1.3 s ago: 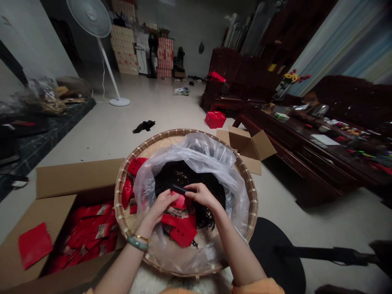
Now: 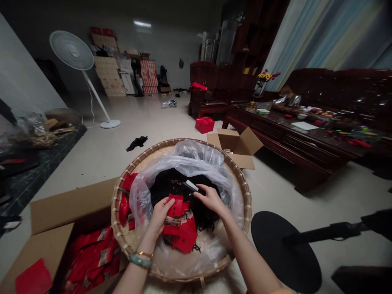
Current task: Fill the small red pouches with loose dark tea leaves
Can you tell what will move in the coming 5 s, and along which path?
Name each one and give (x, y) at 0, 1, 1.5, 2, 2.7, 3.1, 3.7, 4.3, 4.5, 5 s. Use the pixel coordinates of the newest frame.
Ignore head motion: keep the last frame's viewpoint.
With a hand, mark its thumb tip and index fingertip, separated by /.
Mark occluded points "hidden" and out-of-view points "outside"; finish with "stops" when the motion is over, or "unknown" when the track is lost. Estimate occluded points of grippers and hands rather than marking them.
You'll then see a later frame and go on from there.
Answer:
black corded heat sealer: (196, 189) (201, 202) stops
small red pouch: (175, 210) (177, 211) (103, 218) hidden hidden hidden hidden hidden hidden hidden
small red pouch: hidden hidden hidden (175, 212) (177, 203) (171, 190) (177, 199) stops
left hand: (177, 200)/(176, 200) (171, 197)/(175, 202) (170, 227)/(170, 212) (176, 220)/(173, 207) (178, 202)/(179, 198) (170, 196)/(166, 196) (178, 200)/(177, 193) (176, 199)/(175, 193) stops
right hand: (195, 195)/(194, 187) (184, 197)/(186, 201) (174, 186)/(171, 181) (182, 206)/(179, 204) (186, 195)/(179, 186) (185, 195)/(188, 183) stops

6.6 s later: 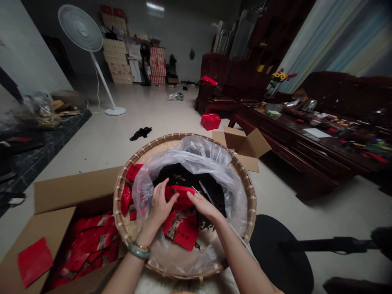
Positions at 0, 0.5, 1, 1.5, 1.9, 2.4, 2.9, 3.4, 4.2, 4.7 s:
small red pouch: (180, 196) (179, 195) (171, 190) (170, 190) (168, 190) (169, 192) (173, 195) (171, 194) (172, 196) (176, 197)
handful of dark tea leaves: hidden hidden hidden hidden (185, 177) (190, 191) (182, 186) (174, 187) (177, 189) (180, 190)
right hand: (187, 192)/(178, 195) (193, 181)/(183, 188) (191, 175)/(192, 163) (189, 168)/(188, 161) (182, 181)/(181, 170) (194, 183)/(190, 183) (191, 177)/(182, 175) (180, 184)/(171, 183) (180, 193)/(177, 193) (184, 183)/(180, 182)

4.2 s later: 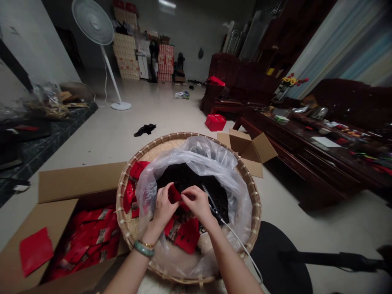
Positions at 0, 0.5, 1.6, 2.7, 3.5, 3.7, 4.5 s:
black corded heat sealer: (211, 203) (211, 203) (211, 203) (211, 203) (211, 203) (211, 203) (210, 193)
small red pouch: (176, 196) (181, 198) (176, 198) (187, 196) (180, 207) stops
left hand: (177, 197)/(173, 183) (179, 198)/(176, 184) (179, 198)/(173, 182) (186, 209)/(187, 200) (184, 198)/(185, 196) (187, 203)/(185, 196) (187, 203)/(185, 198)
right hand: (184, 194)/(181, 194) (189, 184)/(185, 183) (183, 199)/(180, 195) (197, 185)/(197, 186) (184, 196)/(185, 200) (189, 193)/(188, 195) (207, 198)/(206, 189)

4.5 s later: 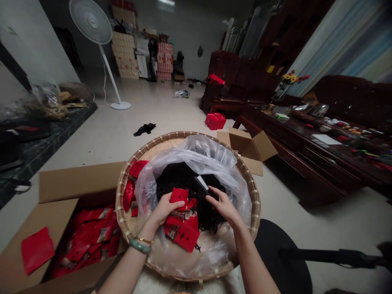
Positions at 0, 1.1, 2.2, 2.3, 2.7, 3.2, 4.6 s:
black corded heat sealer: (208, 192) (195, 200) (191, 202) (191, 202) (191, 202) (191, 202) (192, 198)
small red pouch: (178, 204) (179, 213) (176, 215) (176, 215) (176, 215) (176, 215) (179, 210)
left hand: (186, 202)/(184, 197) (183, 196)/(185, 191) (181, 193)/(184, 195) (181, 193)/(183, 195) (181, 193)/(183, 195) (181, 194)/(183, 195) (184, 203)/(183, 193)
right hand: (206, 197)/(205, 187) (195, 204)/(188, 197) (187, 203)/(183, 200) (187, 203)/(184, 201) (186, 203)/(183, 200) (187, 203)/(183, 201) (191, 199)/(188, 198)

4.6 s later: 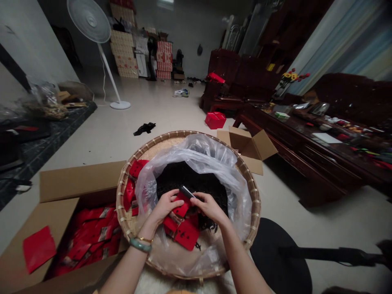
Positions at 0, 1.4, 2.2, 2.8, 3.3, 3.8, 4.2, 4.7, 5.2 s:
black corded heat sealer: (192, 197) hidden (222, 208) stops
small red pouch: (179, 209) (120, 186) hidden hidden hidden hidden hidden hidden hidden
stack of empty red pouches: (183, 232) (184, 227) (186, 218) (182, 205) (184, 201) (184, 202) (184, 203) (180, 214) (180, 214)
left hand: (184, 202)/(183, 192) (182, 203)/(181, 198) (181, 222)/(185, 196) (179, 200)/(180, 190) (176, 190)/(176, 193) (182, 211)/(181, 197) (180, 201)/(182, 200) (183, 196)/(179, 197) (180, 195)/(178, 192)
right hand: (191, 198)/(188, 197) (184, 184)/(179, 169) (190, 225)/(195, 199) (186, 208)/(182, 197) (190, 200)/(191, 187) (191, 199)/(190, 188) (191, 197)/(187, 188) (188, 196)/(186, 183) (192, 192)/(192, 196)

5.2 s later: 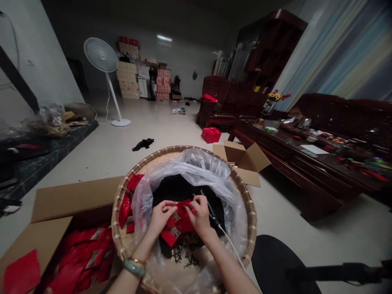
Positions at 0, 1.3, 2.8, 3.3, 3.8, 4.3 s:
small red pouch: (179, 212) (174, 202) (161, 196) (163, 197) (172, 201) (170, 200)
handful of dark tea leaves: hidden hidden (178, 194) (183, 198) (190, 190) (179, 191)
left hand: (177, 208)/(175, 206) (171, 208)/(175, 192) (167, 199)/(158, 189) (167, 201)/(160, 190) (172, 207)/(170, 194) (170, 205)/(168, 192)

